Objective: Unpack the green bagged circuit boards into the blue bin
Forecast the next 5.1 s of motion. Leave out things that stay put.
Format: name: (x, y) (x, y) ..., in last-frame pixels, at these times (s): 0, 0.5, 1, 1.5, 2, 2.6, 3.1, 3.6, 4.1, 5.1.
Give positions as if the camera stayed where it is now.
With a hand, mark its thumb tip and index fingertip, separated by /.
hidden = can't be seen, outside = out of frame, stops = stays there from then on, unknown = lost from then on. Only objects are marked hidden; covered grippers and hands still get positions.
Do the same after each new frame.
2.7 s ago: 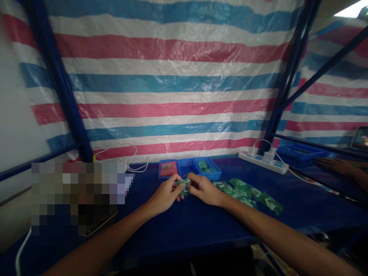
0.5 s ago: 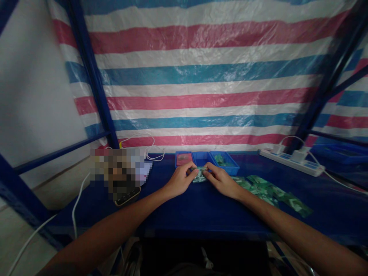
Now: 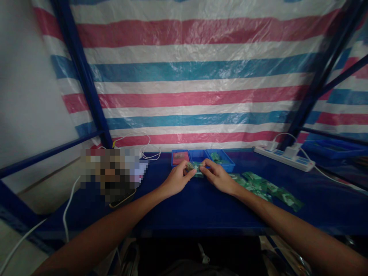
green bagged circuit board: (195, 169) (195, 170) (196, 166) (196, 167) (196, 167) (196, 167) (198, 168) (195, 164) (204, 159) hidden
left hand: (196, 171)/(192, 171) (194, 168)/(194, 170) (194, 168)/(192, 171) (194, 168)/(191, 173) (194, 170)/(195, 167) (193, 168)/(195, 166) (192, 171)/(197, 162) (191, 164)/(191, 174) (192, 165)/(192, 174) (200, 178)/(198, 183)
right hand: (200, 167)/(202, 171) (198, 169)/(202, 169) (201, 164)/(203, 166) (201, 166)/(204, 170) (200, 167)/(204, 166) (201, 167)/(201, 167) (203, 163)/(204, 160) (204, 168)/(201, 157) (207, 161)/(202, 158) (248, 194)/(240, 169)

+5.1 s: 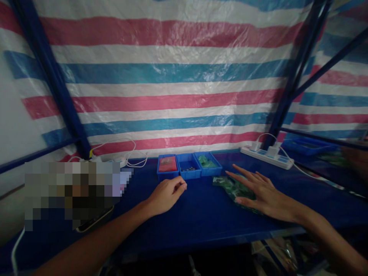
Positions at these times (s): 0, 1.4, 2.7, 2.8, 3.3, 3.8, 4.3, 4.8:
left hand: (187, 186)/(186, 191) (179, 175)/(178, 179) (180, 175)/(179, 176) (181, 176)/(180, 177) (182, 177)/(180, 178) (181, 178)/(179, 182) (180, 175)/(180, 173) (180, 175)/(180, 174)
right hand: (236, 200)/(228, 173) (186, 179)/(189, 181) (182, 176)/(187, 177) (183, 176)/(188, 177) (184, 174)/(187, 176) (182, 177)/(185, 178) (181, 179)/(184, 176) (181, 181)/(182, 181)

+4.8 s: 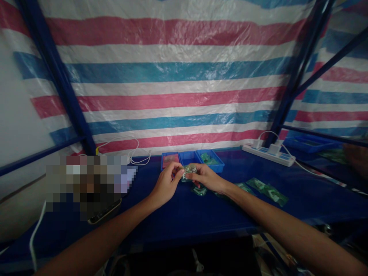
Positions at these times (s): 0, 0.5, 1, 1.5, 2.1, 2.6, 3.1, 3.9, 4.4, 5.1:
green bagged circuit board: (189, 172) (188, 171) (185, 168) (184, 168) (183, 166) (185, 166) (184, 168) (184, 168) (184, 166) (182, 170)
left hand: (183, 170)/(183, 170) (184, 171)/(184, 170) (181, 168)/(180, 171) (180, 167)/(178, 173) (178, 165)/(178, 172) (182, 169)/(180, 165) (181, 167)/(177, 174) (179, 167)/(181, 166) (179, 168)/(180, 160) (180, 167)/(180, 174)
right hand: (184, 176)/(186, 176) (184, 174)/(186, 174) (188, 166)/(191, 163) (189, 166)/(189, 165) (188, 166)/(188, 164) (190, 161)/(194, 167) (187, 167)/(195, 172) (188, 166)/(192, 168) (190, 163)/(193, 162) (187, 169)/(185, 165)

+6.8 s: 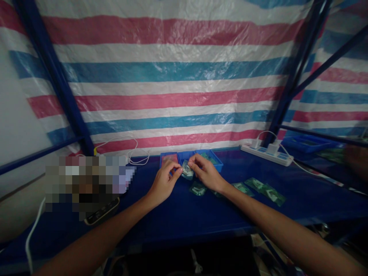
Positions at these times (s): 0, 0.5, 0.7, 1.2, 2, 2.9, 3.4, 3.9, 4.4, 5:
green bagged circuit board: (187, 170) (184, 171) (184, 170) (213, 151) hidden hidden hidden hidden hidden hidden
green bagged circuit board: (198, 189) (198, 189) (198, 189) (198, 189) (194, 192) (184, 176) (184, 173) (186, 174) (185, 172) (185, 171)
left hand: (183, 169)/(183, 170) (178, 166)/(178, 171) (179, 167)/(179, 173) (189, 179)/(191, 182) (198, 203)/(199, 195) (179, 169)/(180, 170) (178, 166)/(179, 169) (182, 169)/(181, 171) stops
right hand: (189, 163)/(190, 166) (189, 169)/(184, 166) (188, 169)/(186, 166) (214, 146)/(214, 145) (206, 149)/(204, 149) (186, 170)/(189, 174) (188, 167)/(190, 170) (188, 168)/(191, 171) stops

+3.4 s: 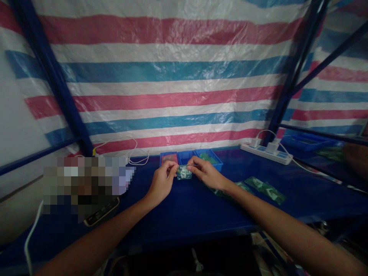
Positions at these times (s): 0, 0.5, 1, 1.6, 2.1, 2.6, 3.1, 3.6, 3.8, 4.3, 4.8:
left hand: (177, 166)/(178, 168) (181, 169)/(181, 171) (182, 168)/(180, 174) (180, 167)/(179, 172) (183, 171)/(183, 175) (182, 173)/(182, 175) (180, 169)/(180, 170) (180, 168)/(179, 172) (181, 168)/(181, 172) (179, 167)/(177, 172) (180, 168)/(177, 175)

